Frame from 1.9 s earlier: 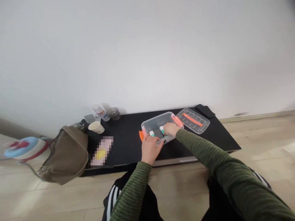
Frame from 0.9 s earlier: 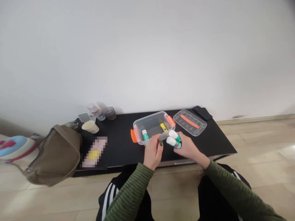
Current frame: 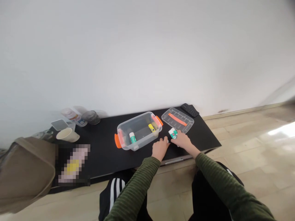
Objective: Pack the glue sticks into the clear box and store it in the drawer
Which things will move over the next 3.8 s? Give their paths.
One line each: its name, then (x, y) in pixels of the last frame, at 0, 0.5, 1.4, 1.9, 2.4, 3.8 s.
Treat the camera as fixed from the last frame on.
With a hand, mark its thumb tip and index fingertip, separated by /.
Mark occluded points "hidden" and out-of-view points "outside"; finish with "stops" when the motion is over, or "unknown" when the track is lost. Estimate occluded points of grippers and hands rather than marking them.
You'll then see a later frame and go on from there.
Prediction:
yellow glue stick: (152, 128) (152, 128) (152, 128) hidden hidden (183, 129)
green and white glue stick: (133, 139) (133, 139) (133, 139) (133, 139) hidden (181, 129)
left hand: (169, 144)/(166, 140) (169, 140)/(168, 130) (138, 139)/(139, 131) (124, 141)/(120, 132) (123, 141)/(119, 131) (165, 143)/(163, 141)
right hand: (173, 140)/(177, 135) (172, 135)/(176, 131) (158, 126)/(155, 124) (137, 138)/(139, 135) unknown

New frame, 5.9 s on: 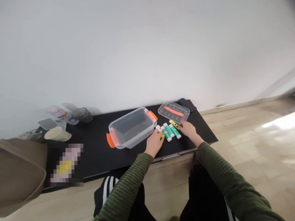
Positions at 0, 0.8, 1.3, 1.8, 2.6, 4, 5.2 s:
yellow glue stick: (175, 125) (175, 126) (172, 133) (167, 134) (179, 125) (174, 128) (174, 128)
green and white glue stick: (175, 131) (175, 131) (175, 131) (175, 131) (175, 131) (173, 130) (168, 137)
small yellow cap: (163, 136) (162, 131) (162, 132) (160, 133) (175, 121) (172, 126) (172, 126)
left hand: (162, 138)/(163, 136) (162, 132)/(160, 131) (161, 132)/(159, 133) (160, 134)/(161, 130) (158, 136)/(158, 132) (159, 140)/(158, 137) (157, 134)/(158, 132)
right hand: (179, 127)/(179, 127) (179, 130)/(177, 127) (176, 136)/(173, 133) (173, 137)/(169, 133) (181, 130)/(179, 128) (175, 134)/(177, 134) (172, 141)/(170, 137)

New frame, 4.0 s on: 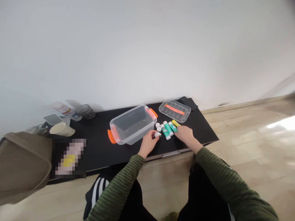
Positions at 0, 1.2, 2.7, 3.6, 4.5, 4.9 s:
green and white glue stick: (173, 127) (167, 134) (173, 125) (175, 123) (178, 124) (178, 124)
small white cap: (157, 134) (159, 131) (169, 121) (172, 121) stops
small white cap: (159, 129) (159, 129) (159, 129) (159, 129) (160, 135) (158, 131)
left hand: (159, 137)/(158, 134) (157, 131)/(158, 129) (160, 131)/(160, 127) (160, 135)/(161, 131) (159, 137)/(160, 135) (158, 131)/(157, 131)
right hand: (175, 132)/(178, 132) (172, 138)/(170, 134) (177, 130)/(177, 130) (177, 126)/(177, 124) (169, 130)/(171, 129) (170, 132)/(172, 131)

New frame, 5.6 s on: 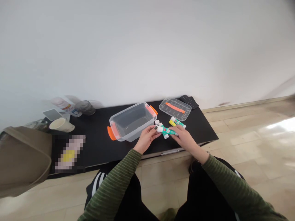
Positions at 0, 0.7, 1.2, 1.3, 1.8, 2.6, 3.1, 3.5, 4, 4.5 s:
green and white glue stick: (165, 134) (165, 134) (165, 134) (165, 134) (165, 134) (166, 127) (164, 134) (166, 134) (164, 137) (158, 135)
small white cap: (159, 129) (161, 129) (166, 125) (166, 123) stops
small white cap: (157, 122) (157, 122) hidden hidden hidden (158, 128) (154, 127) (156, 128) (156, 130) (156, 123)
left hand: (157, 128)/(157, 128) (160, 129)/(161, 128) (160, 128)/(162, 121) (158, 129)/(161, 120) (156, 129)/(159, 125) (160, 129)/(159, 127) (156, 127)/(157, 126) (158, 130)/(158, 127) (160, 132)/(159, 128) (114, 121)/(111, 116)
right hand: (172, 134)/(168, 130) (173, 135)/(169, 130) (172, 132)/(172, 131) (172, 131)/(174, 130) (169, 130)/(171, 128) (166, 133)/(169, 132) (167, 138)/(166, 134) (169, 137)/(167, 131) (166, 140)/(164, 138) (166, 131)/(164, 138)

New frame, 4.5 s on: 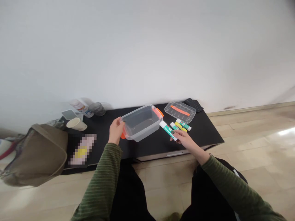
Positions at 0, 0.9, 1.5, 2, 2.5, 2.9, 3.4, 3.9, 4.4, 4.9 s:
clear plastic box with orange latches: (141, 123) (150, 131) (153, 132) (153, 134) (154, 136) (156, 135) stops
yellow glue stick: (181, 127) (181, 127) (181, 127) (181, 127) (181, 127) (181, 127) (181, 127) (181, 127) (181, 127) (182, 119)
green and white glue stick: (168, 130) (140, 145) (142, 148) (144, 148) (145, 148) (144, 147) (143, 149) (144, 149) (147, 148) (148, 147)
green and white glue stick: (175, 127) (175, 127) (175, 127) (175, 127) (174, 119) (173, 113) (152, 140) (153, 144) stops
small white cap: (172, 124) (172, 124) hidden hidden hidden (172, 105) (151, 138) stops
small white cap: (163, 124) (150, 135) (142, 142) (141, 142) (142, 141) (142, 140) (144, 141) stops
left hand: (123, 122)/(121, 116) (136, 140)/(132, 132) (137, 139)/(135, 131) (136, 138)/(135, 130) (136, 137)/(135, 130) (137, 137)/(137, 129) (138, 138)/(139, 130) stops
right hand: (172, 132)/(170, 138) (147, 143)/(148, 141) (148, 139)/(147, 139) (180, 126)/(181, 127) unknown

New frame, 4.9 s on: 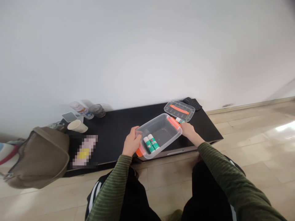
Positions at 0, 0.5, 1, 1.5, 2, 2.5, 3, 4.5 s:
yellow glue stick: (177, 118) (179, 110) (156, 138) (156, 140) (159, 137) (165, 133) (166, 131) (168, 131)
green and white glue stick: (179, 120) (179, 120) (179, 120) (179, 120) (179, 120) (179, 122) (176, 109) (157, 136)
small yellow cap: hidden (183, 105) (156, 136) (156, 138) (157, 134) (162, 130) (164, 128) (166, 128)
small white cap: (178, 120) (178, 120) (178, 120) (178, 120) (178, 120) (177, 120) (179, 103) (155, 132)
right hand: (179, 129)/(180, 129) (182, 116)/(183, 115) (162, 141)/(162, 139) (162, 143)/(162, 141) (186, 117)/(186, 118) (183, 127)/(184, 124) (181, 117)/(183, 115) (186, 122)/(185, 120)

